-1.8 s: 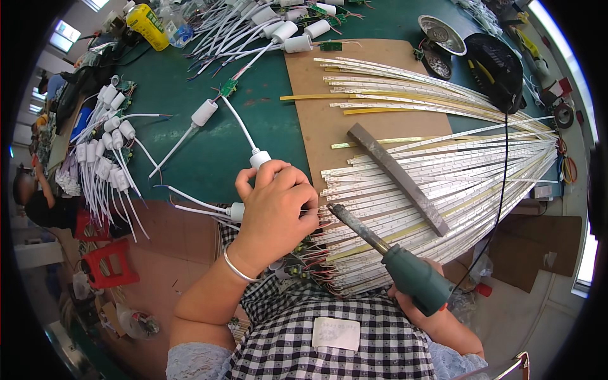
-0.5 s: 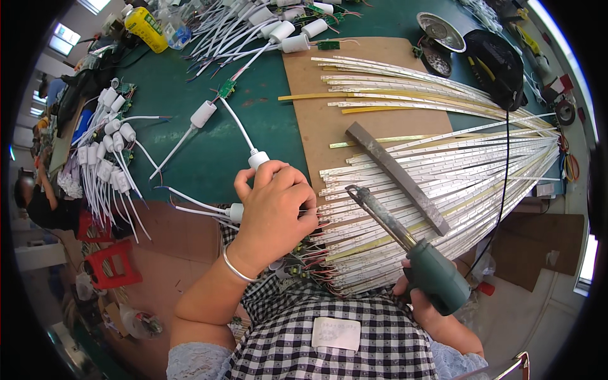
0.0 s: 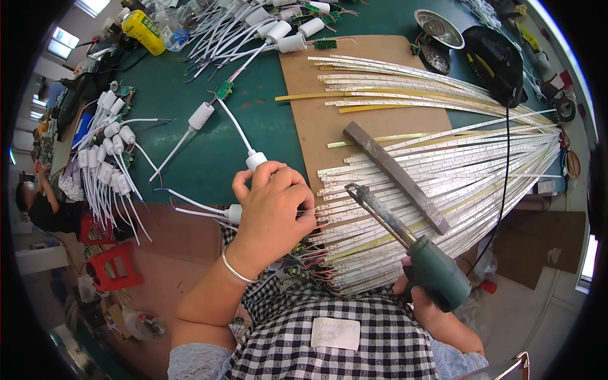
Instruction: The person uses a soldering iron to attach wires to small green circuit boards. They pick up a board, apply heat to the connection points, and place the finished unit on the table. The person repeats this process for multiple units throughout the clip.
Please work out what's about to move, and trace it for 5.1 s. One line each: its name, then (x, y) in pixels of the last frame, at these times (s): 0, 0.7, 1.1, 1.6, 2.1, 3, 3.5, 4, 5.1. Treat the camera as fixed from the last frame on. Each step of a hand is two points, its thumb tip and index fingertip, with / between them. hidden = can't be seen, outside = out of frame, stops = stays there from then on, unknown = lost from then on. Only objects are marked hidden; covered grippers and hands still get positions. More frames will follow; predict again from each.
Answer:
green soldering gun: (426, 258) (431, 256) (437, 254) (459, 255) (458, 243) (451, 242) (429, 250) (411, 264) (405, 262)
white socket with cable and circuit board: (257, 161) (255, 162) (254, 161) (236, 168) (264, 225) (264, 225) hidden hidden hidden
white socket with cable and circuit board: (200, 116) (200, 116) (200, 116) (200, 116) (207, 135) (223, 174) (235, 200) (238, 198) (242, 197)
left hand: (303, 210)/(302, 211) (302, 211)/(301, 212) (303, 211)/(301, 208) (284, 208)/(269, 196) (225, 99)/(215, 88) (293, 152)/(291, 149) (311, 208)/(306, 209) (311, 206)/(310, 207) (315, 203)/(309, 208)
right hand: (405, 287)/(409, 258) (408, 286)/(414, 255) (416, 286)/(416, 258) (442, 285)/(435, 257) (443, 275)/(433, 248) (434, 275)/(430, 245) (416, 282)/(412, 255) (397, 288)/(405, 261) (403, 287)/(401, 268)

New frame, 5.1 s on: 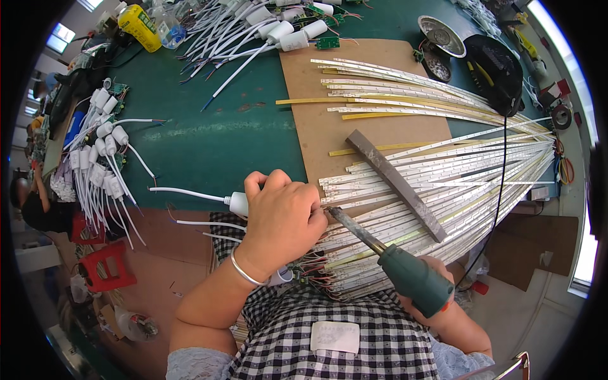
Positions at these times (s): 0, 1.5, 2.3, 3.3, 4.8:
green soldering gun: (403, 268) (420, 255) (427, 252) (425, 252) (443, 250)
right hand: (400, 292)/(399, 275) (413, 286)/(411, 264) (419, 284)/(420, 262) (418, 283)/(418, 264) (427, 278)/(427, 256)

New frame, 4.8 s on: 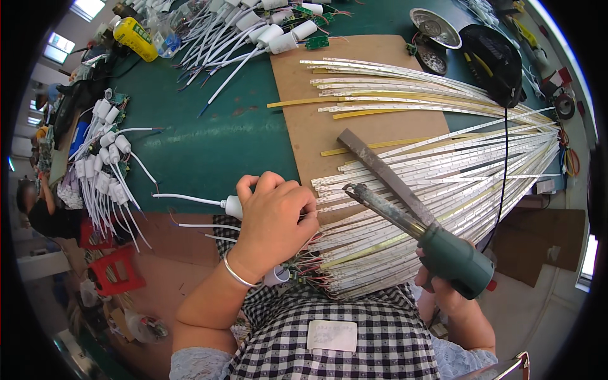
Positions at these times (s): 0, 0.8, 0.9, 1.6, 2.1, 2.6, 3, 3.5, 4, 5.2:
green soldering gun: (442, 249) (498, 209) (508, 202) (486, 245) (498, 253) (522, 236) (516, 220) (506, 211) (499, 217) (418, 242)
white socket with cable and circuit board: (234, 206) (235, 210) (237, 208) (233, 216) (227, 214) (220, 211) stops
bunch of white wired sockets: (253, 28) (253, 28) (253, 28) (253, 28) (253, 28) (252, 30) (230, 77) stops
white socket with cable and circuit board: hidden hidden hidden hidden hidden hidden hidden (279, 74) (278, 69) (225, 196)
left hand: (306, 214)/(306, 214) (304, 210)/(301, 208) (304, 207)/(301, 206) (301, 201)/(295, 199) (282, 177)/(280, 162) (238, 57)/(234, 37) (204, 112)/(199, 88) (283, 87)/(278, 68) (282, 85)/(279, 80) (294, 194)/(292, 194)
right hand: (425, 278)/(425, 255) (486, 243)/(478, 211) (502, 234)/(491, 201) (475, 261)/(472, 225) (489, 271)/(484, 245) (512, 264)/(505, 233) (509, 249)/(498, 217) (503, 243)/(489, 210) (496, 250)/(481, 215) (406, 272)/(396, 246)

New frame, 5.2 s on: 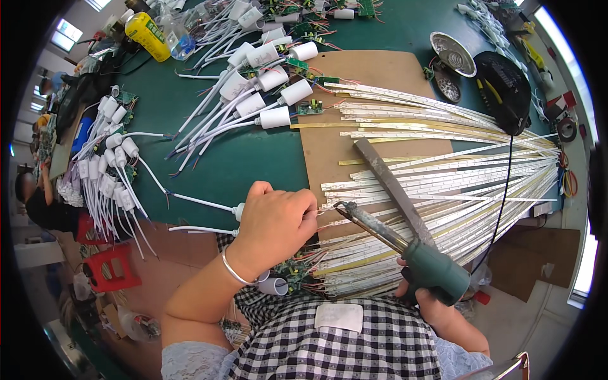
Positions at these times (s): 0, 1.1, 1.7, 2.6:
green soldering gun: (424, 262) (410, 265) (405, 261) (412, 264)
right hand: (411, 290)/(403, 265) (394, 295)/(399, 269) (390, 292)/(390, 270) (396, 295)/(398, 275)

